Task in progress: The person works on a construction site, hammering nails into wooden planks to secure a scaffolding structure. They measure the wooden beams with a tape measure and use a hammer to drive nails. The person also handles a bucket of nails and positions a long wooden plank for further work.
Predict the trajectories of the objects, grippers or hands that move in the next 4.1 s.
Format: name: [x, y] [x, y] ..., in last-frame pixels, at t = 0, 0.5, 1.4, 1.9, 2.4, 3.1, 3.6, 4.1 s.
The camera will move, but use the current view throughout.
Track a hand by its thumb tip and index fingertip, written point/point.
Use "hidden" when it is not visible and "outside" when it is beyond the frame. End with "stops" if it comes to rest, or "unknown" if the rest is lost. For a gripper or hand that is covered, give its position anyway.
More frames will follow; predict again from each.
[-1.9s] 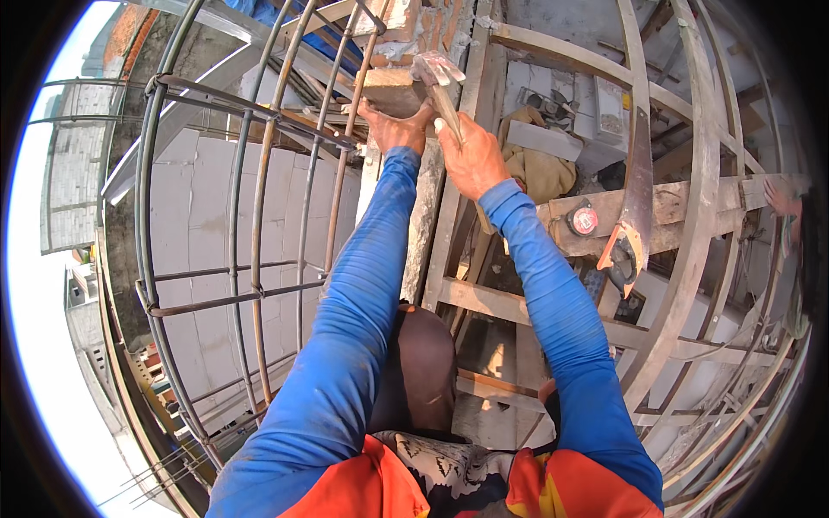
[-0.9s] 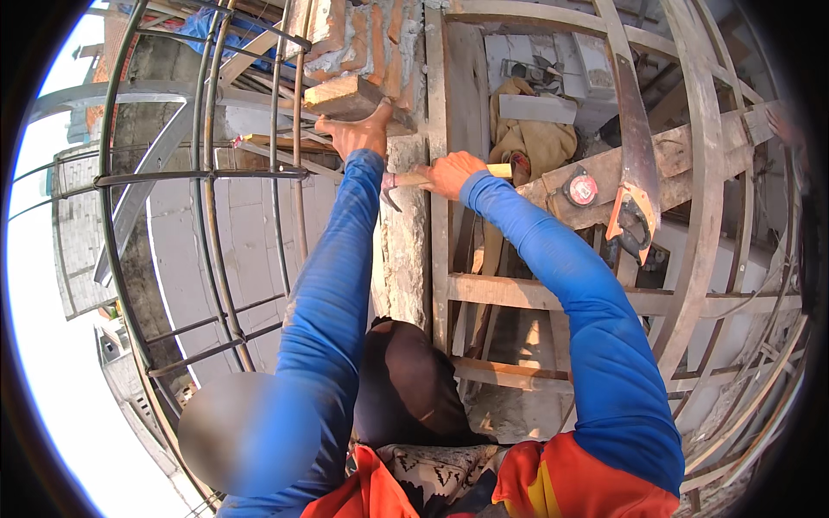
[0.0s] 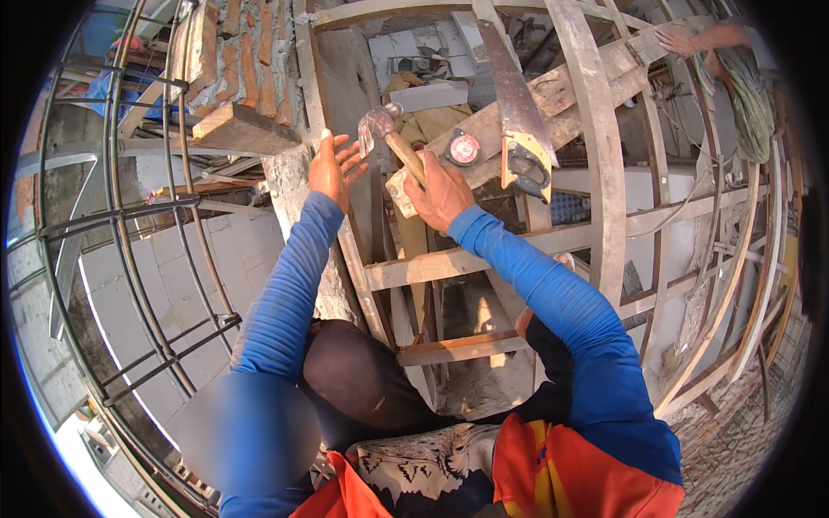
claw hammer with wooden handle: [402, 152] [504, 213] [231, 405] [345, 364] [339, 265] [360, 278] [369, 281] [353, 281]
pale plastic bucket of nails: hidden hidden hidden hidden hidden hidden [767, 204] [725, 208]
left hand: [324, 130]/[343, 138] [421, 186]/[429, 179] [220, 405]/[205, 396] [321, 388]/[307, 377] [296, 283]/[301, 286] [331, 273]/[304, 272] [322, 278]/[297, 267] [309, 278]/[291, 269]
right hand: [407, 177]/[419, 161] [503, 246]/[515, 186] [607, 255]/[639, 233] [584, 231]/[620, 215] [596, 237]/[633, 218] [599, 235]/[636, 213] [585, 242]/[624, 223] [701, 194]/[716, 192]

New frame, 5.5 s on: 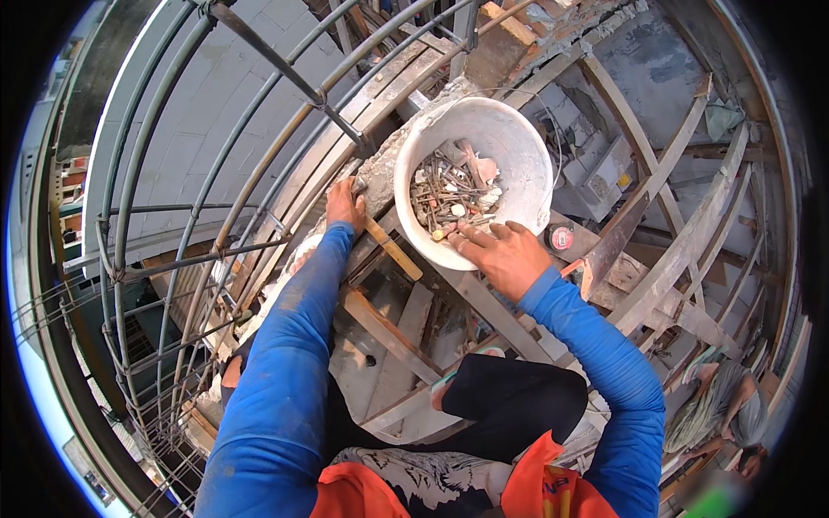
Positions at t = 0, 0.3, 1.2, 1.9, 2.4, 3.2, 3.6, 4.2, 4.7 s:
pale plastic bucket of nails: [474, 181] [414, 164] [405, 159] stops
left hand: [360, 197]/[350, 175] [337, 159]/[337, 155] [360, 138]/[353, 119] [351, 150]/[340, 136] [356, 157]/[346, 153] [368, 157]/[353, 143] [359, 158]/[351, 139] stops
right hand: [480, 255]/[458, 234] [433, 224]/[418, 209] [386, 161]/[383, 159] [384, 136]/[383, 135] [394, 131]/[394, 125] [385, 130]/[384, 124] [402, 180]/[385, 170] [409, 186]/[389, 168] [408, 193]/[397, 185]

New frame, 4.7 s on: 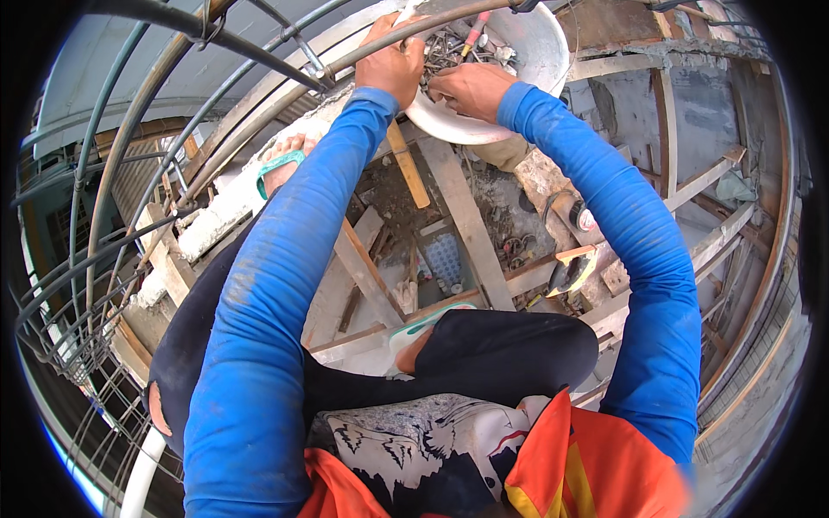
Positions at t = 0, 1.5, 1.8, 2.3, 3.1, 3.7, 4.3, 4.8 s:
pale plastic bucket of nails: [482, 65] [482, 65] [482, 65] [482, 65] [479, 62] [657, 306] [645, 327] [655, 331]
small bunch of nails: hidden [431, 33] [428, 34] [429, 36] [420, 14] [463, 40] [456, 77] [543, 163]
left hand: [420, 38]/[425, 18] [441, 42]/[424, 18] [431, 29]/[436, 39] [430, 28]/[435, 31] [411, 23]/[410, 40] [454, 47]/[463, 58] [445, 85]/[448, 92] [541, 173]/[538, 168]
right hand: [452, 105]/[440, 91] [450, 13]/[452, 21] [470, 38]/[477, 32] [446, 52]/[448, 34] [498, 117]/[489, 108] [644, 376]/[643, 356] [634, 334]/[635, 324] [645, 320]/[648, 318]

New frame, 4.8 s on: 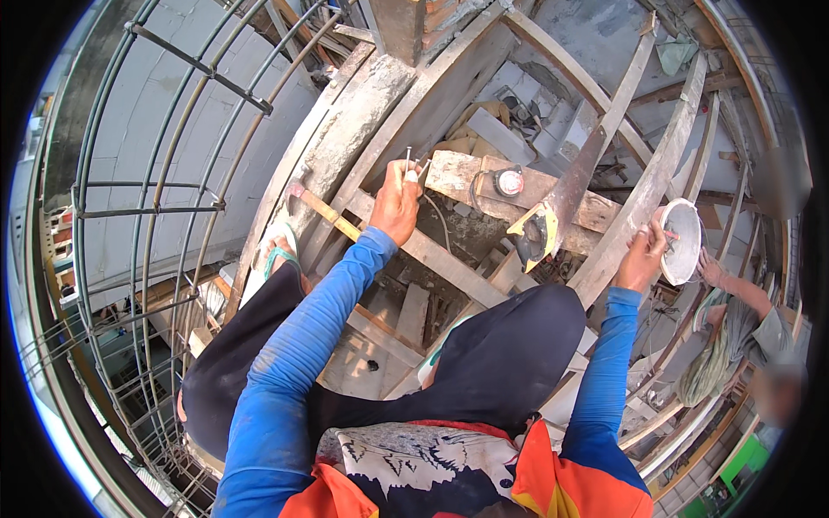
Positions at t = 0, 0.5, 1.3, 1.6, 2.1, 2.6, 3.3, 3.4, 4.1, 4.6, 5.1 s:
claw hammer with wooden handle: [326, 212] [326, 212] [326, 212] [321, 204] [338, 193] [398, 146] [394, 117] [394, 115] [401, 108] [395, 113] [395, 127]
small bunch of nails: [414, 164] [402, 141] [339, 130] [311, 109] [380, 72] [388, 58] stops
left hand: [414, 173]/[417, 171] [405, 153]/[406, 146] [337, 131]/[339, 133] [323, 107]/[328, 114] [385, 69]/[392, 73] [397, 64]/[394, 66] [394, 58]/[394, 62] [393, 59]/[394, 63] [393, 58]/[392, 65] [396, 57]/[394, 63] [398, 56]/[387, 64]
right hand: [641, 236]/[648, 232] [456, 141]/[460, 133] [348, 126]/[357, 117] [338, 232]/[339, 204] [370, 213]/[370, 199] [423, 165]/[430, 151] [414, 134]/[424, 122] [415, 133]/[425, 120] [418, 128]/[429, 116] [415, 134]/[418, 117] [421, 151]/[434, 140]

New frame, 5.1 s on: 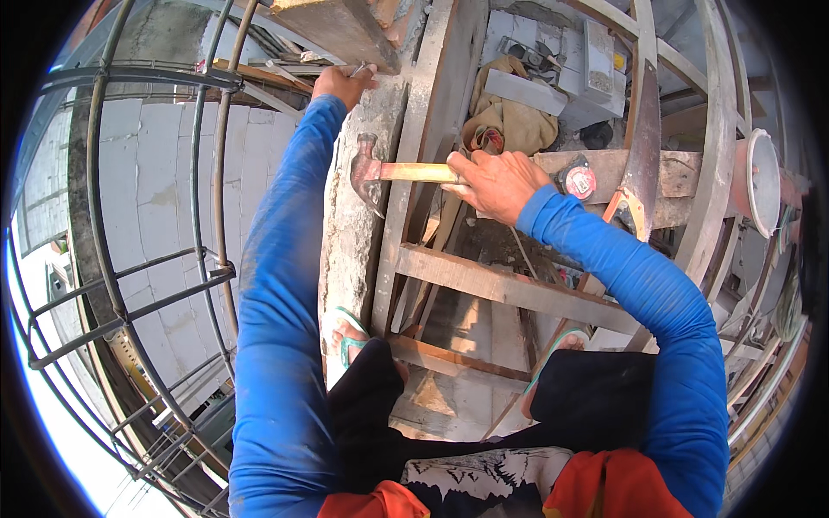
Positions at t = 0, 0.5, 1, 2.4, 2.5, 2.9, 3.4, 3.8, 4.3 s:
claw hammer with wooden handle: [409, 172] [464, 87] outside [378, 195] [387, 192] [372, 202] [365, 188] [370, 186] [374, 204]
short wooden plank block: [339, 28] [342, 24] [342, 25] [325, 236] stops
small bunch of nails: [359, 71] [356, 76] [323, 52] [354, 177] [370, 172] stops
left hand: [372, 69]/[364, 82] [388, 62]/[355, 72] [361, 38]/[324, 46] [352, 169]/[347, 169] [365, 166]/[362, 166] [370, 174]/[365, 167] [368, 175]/[364, 164] [373, 176]/[365, 158] [367, 169]/[360, 161]
right hand: [455, 183]/[465, 163] [467, 131]/[486, 124] [376, 25]/[392, 23] [425, 215]/[428, 193] [433, 218]/[433, 191] [418, 229]/[415, 197] [420, 216]/[419, 187] [419, 221]/[414, 193] [422, 219]/[421, 197]

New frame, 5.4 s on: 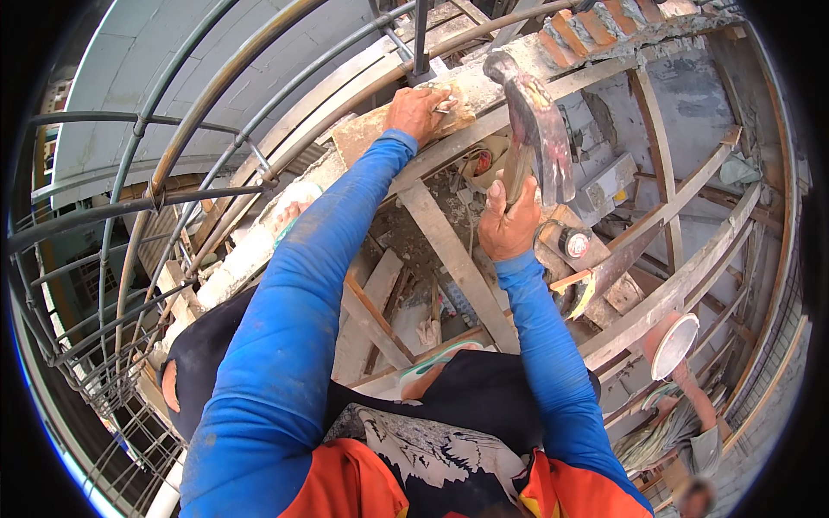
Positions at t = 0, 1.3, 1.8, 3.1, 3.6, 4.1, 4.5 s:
claw hammer with wooden handle: [522, 149] [486, 137] [508, 108] [569, 125] [575, 83] [574, 88] [537, 141]
short wooden plank block: [399, 127] [398, 130] [406, 120] [539, 43] [568, 36] [544, 15] [560, 17]
left hand: [444, 107]/[446, 95] [443, 108]/[446, 90] [424, 118]/[407, 83] [500, 29]/[528, 8] [568, 58]/outside [582, 31]/outside [578, 41]/outside
right hand: [491, 180]/[504, 163] [481, 172]/[490, 163] [482, 134]/[490, 130] [543, 120]/[548, 115] [553, 71]/[553, 77] [557, 87]/[556, 86] [547, 178]/[558, 164]

